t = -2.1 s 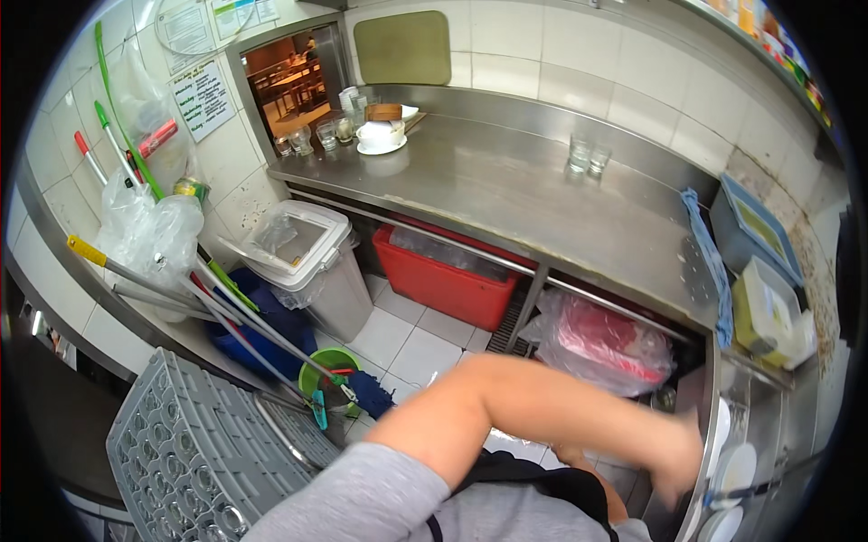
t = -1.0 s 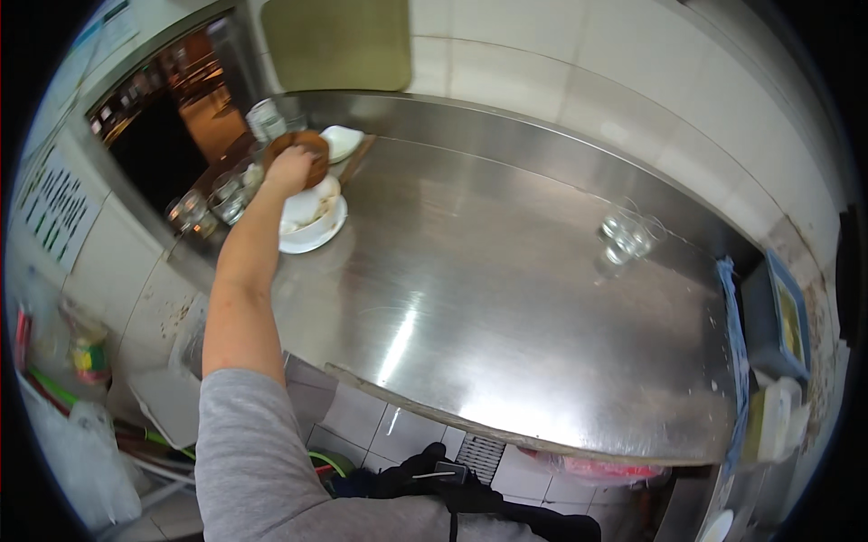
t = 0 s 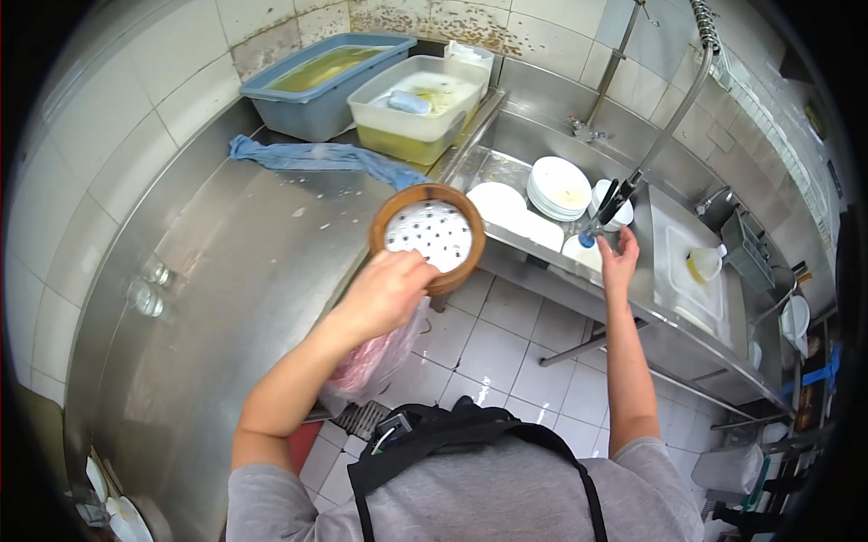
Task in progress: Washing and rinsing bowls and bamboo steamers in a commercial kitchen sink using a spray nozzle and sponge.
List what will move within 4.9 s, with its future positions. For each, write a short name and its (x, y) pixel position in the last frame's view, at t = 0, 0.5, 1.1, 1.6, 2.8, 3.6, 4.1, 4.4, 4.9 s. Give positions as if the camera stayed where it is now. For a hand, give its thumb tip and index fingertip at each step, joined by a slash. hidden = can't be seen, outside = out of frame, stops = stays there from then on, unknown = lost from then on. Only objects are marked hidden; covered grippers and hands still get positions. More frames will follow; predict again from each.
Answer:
round bamboo steamer basket: (427, 238) (525, 152) (501, 179) (511, 175) (493, 186) (518, 156) (502, 153) stops
perforated metal steamer liner: (429, 236) (519, 174) (495, 202) (507, 200) hidden (485, 200) (474, 214) (470, 221) (507, 84)
black and blue spray nozzle on hose: (604, 217) (601, 220) (558, 161) (563, 143) (559, 109) (603, 197) (603, 209) (603, 208) (598, 143)
left hand: (422, 290)/(433, 275) (517, 193)/(518, 179) (498, 221)/(500, 219) (507, 212)/(504, 211) (500, 196)/(495, 193) (523, 181)/(522, 173) (493, 212)/(494, 204) (474, 235)/(484, 230) (496, 97)/(495, 94)
right hand: (600, 238)/(623, 228) (605, 191)/(618, 181) (579, 138)/(579, 138) (580, 123)/(582, 125) (586, 91)/(586, 95) (613, 181)/(616, 180) (617, 196)/(625, 199) (618, 199)/(624, 204) (593, 164)/(616, 144)

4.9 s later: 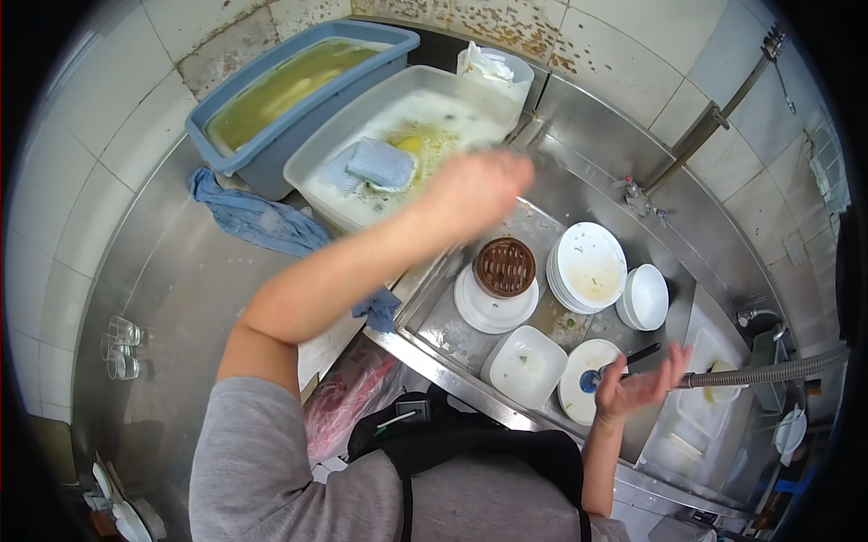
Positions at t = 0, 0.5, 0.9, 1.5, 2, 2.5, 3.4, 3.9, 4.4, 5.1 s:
round bamboo steamer basket: (505, 267) (505, 267) (505, 267) (521, 275) (499, 298) (516, 297) (513, 283) (510, 285) (488, 258) (525, 289)
perforated metal steamer liner: (532, 165) (403, 128) hidden hidden hidden hidden hidden hidden hidden hidden
blue and green scrub sponge: (380, 163) (377, 164) (561, 281) (589, 300) (522, 277) (557, 276) (518, 296) (527, 277) (508, 306) (561, 269)
left hand: (508, 186)/(508, 179) (369, 173)/(384, 150) (579, 260)/(571, 248) (508, 250)/(507, 263) (503, 255)/(496, 275) (500, 256)/(494, 267) (477, 253)/(494, 262) (471, 255)/(492, 266) (443, 229)/(468, 241) (499, 254)/(491, 276)
right hand: (626, 354)/(671, 360) (535, 339)/(545, 321) (588, 264)/(567, 248) (580, 298)/(603, 286) (528, 282)/(534, 270) (560, 262)/(552, 260) (512, 302)/(516, 285) (521, 292)/(520, 270) (506, 313)/(497, 295) (564, 257)/(555, 249)

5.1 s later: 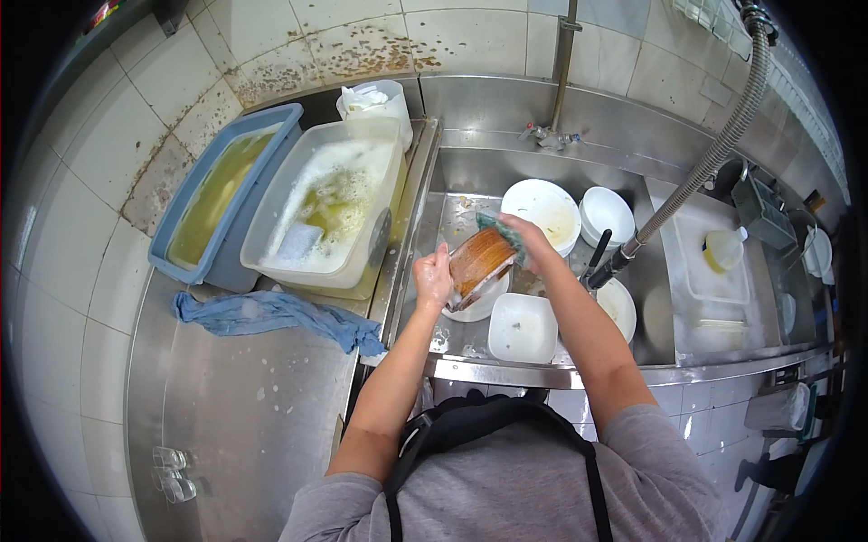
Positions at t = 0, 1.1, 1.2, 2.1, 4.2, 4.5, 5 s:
round bamboo steamer basket: (479, 264) (469, 246) (466, 245) (457, 264) (475, 275) (479, 267) (461, 279)
black and blue spray nozzle on hose: (601, 275) (601, 275) (601, 275) (601, 275) (522, 231) (542, 236) (523, 233)
blue and green scrub sponge: (500, 232) (512, 267) (512, 265) (495, 290) (317, 190) stops
left hand: (443, 247)/(448, 269) (416, 247)/(436, 236) (412, 249)/(432, 237) (420, 250)/(441, 256) (479, 297)/(479, 298) (484, 274)/(481, 276) (452, 262)/(440, 267)
right hand: (501, 222)/(493, 220) (511, 245)/(493, 234) (512, 248)/(498, 235) (505, 291)/(495, 280) (548, 189)/(552, 185) (570, 194)/(574, 190) (560, 180)/(564, 172)

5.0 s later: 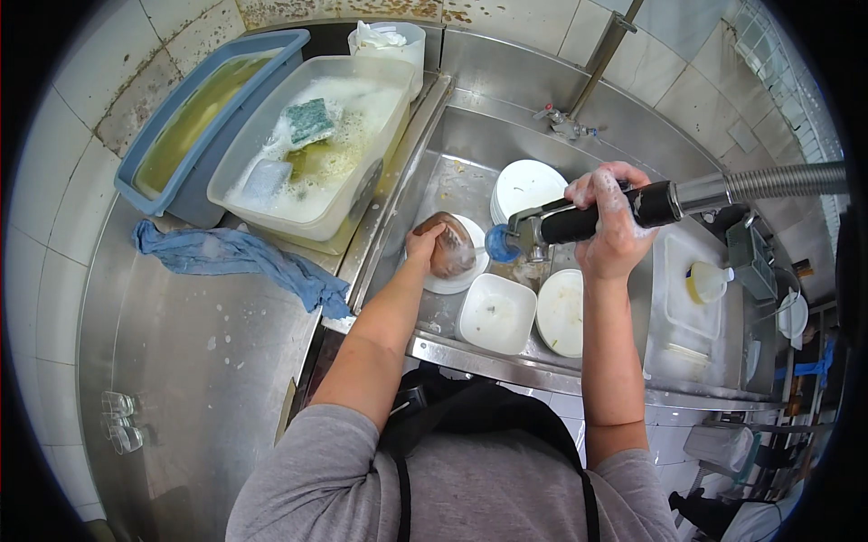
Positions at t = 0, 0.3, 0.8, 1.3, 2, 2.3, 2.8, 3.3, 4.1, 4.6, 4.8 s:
round bamboo steamer basket: (445, 245) (444, 252) (446, 248) (447, 231) (447, 250) (437, 241) (441, 247) (444, 233) (434, 229) (486, 311) (544, 360)
black and blue spray nozzle on hose: (559, 228) (566, 218) (551, 225) (574, 223) (579, 218) (581, 222) (602, 237) (596, 219) (568, 234) (582, 286) (582, 286)
left hand: (439, 225)/(425, 228) (432, 247)/(428, 251) (439, 242)/(433, 246) (451, 259)/(430, 227) (456, 261)/(432, 222) (439, 259)/(445, 246) (438, 280)/(440, 271) (405, 222)/(426, 217) (445, 265)/(431, 230) (466, 358)/(472, 326) (528, 403)/(529, 379)
right hand: (605, 179)/(609, 171) (610, 181)/(617, 173) (578, 178)/(585, 173) (622, 181)/(631, 173) (612, 178)/(623, 171) (618, 180)/(627, 173) (644, 202)/(650, 196) (634, 178)/(641, 174) (547, 215)/(562, 209) (596, 306)/(624, 277) (642, 409)/(656, 398)

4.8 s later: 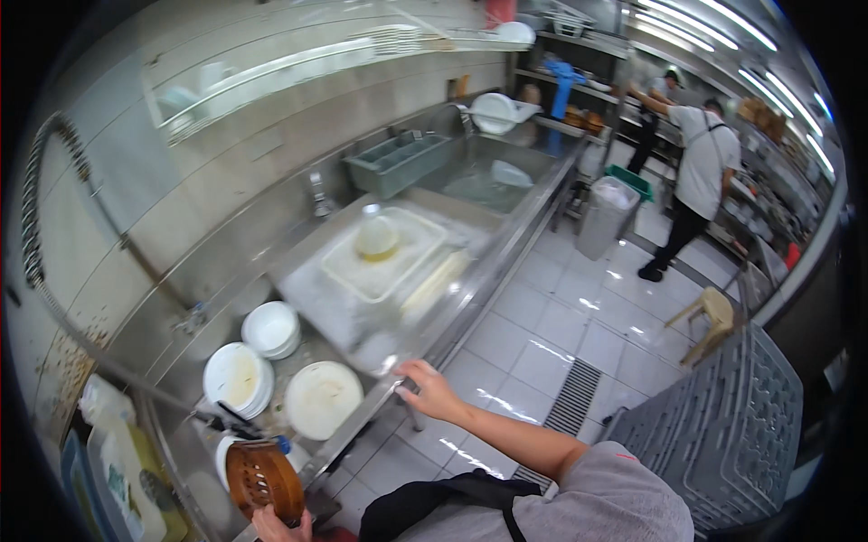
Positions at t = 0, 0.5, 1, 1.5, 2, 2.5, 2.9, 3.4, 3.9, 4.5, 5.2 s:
round bamboo steamer basket: (264, 482) (373, 315) (480, 167) (475, 207) (490, 223) (487, 234) (501, 208) (508, 210) (503, 149) (525, 135) (583, 109)
left hand: (306, 507)/(270, 501) (385, 364)/(377, 335) (486, 172)/(461, 160) (483, 209)/(463, 207) (490, 224)/(479, 224) (462, 251)/(460, 251) (495, 211)/(490, 217) (501, 212)/(504, 218) (497, 159)/(499, 160) (513, 134)/(516, 131) (550, 148)/(543, 140)
right hand: (400, 392)/(396, 372) (556, 343)/(556, 335) (597, 395)/(599, 401) (624, 259)/(626, 262) (526, 193)/(515, 192) (484, 207)/(482, 215) (504, 203)/(493, 201) (505, 200)/(502, 203) (515, 143)/(504, 130) (541, 145)/(536, 132) (583, 115)/(583, 112)

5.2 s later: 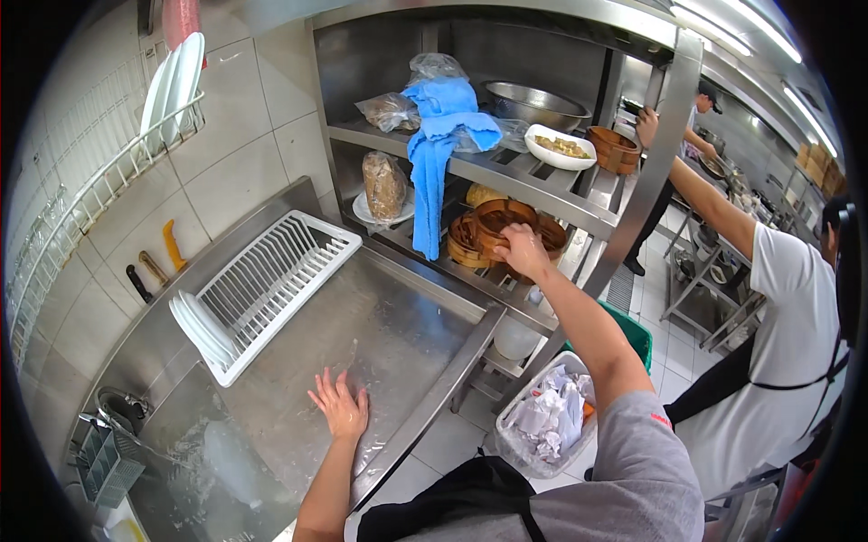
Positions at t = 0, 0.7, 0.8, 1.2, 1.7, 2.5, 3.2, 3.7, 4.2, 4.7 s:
cream plastic stool: outside outside outside outside outside outside outside outside (496, 526) (361, 457)
left hand: (361, 394)/(342, 375) (363, 400)/(347, 382) (362, 397)/(347, 379) (376, 385)/(362, 363) (420, 384)/(397, 350) (473, 516)/(463, 507) outside outside unknown
right hand: (499, 251)/(505, 237) (475, 287)/(477, 284) (491, 319)/(494, 321) (545, 511)/(550, 513) outside outside outside outside outside outside

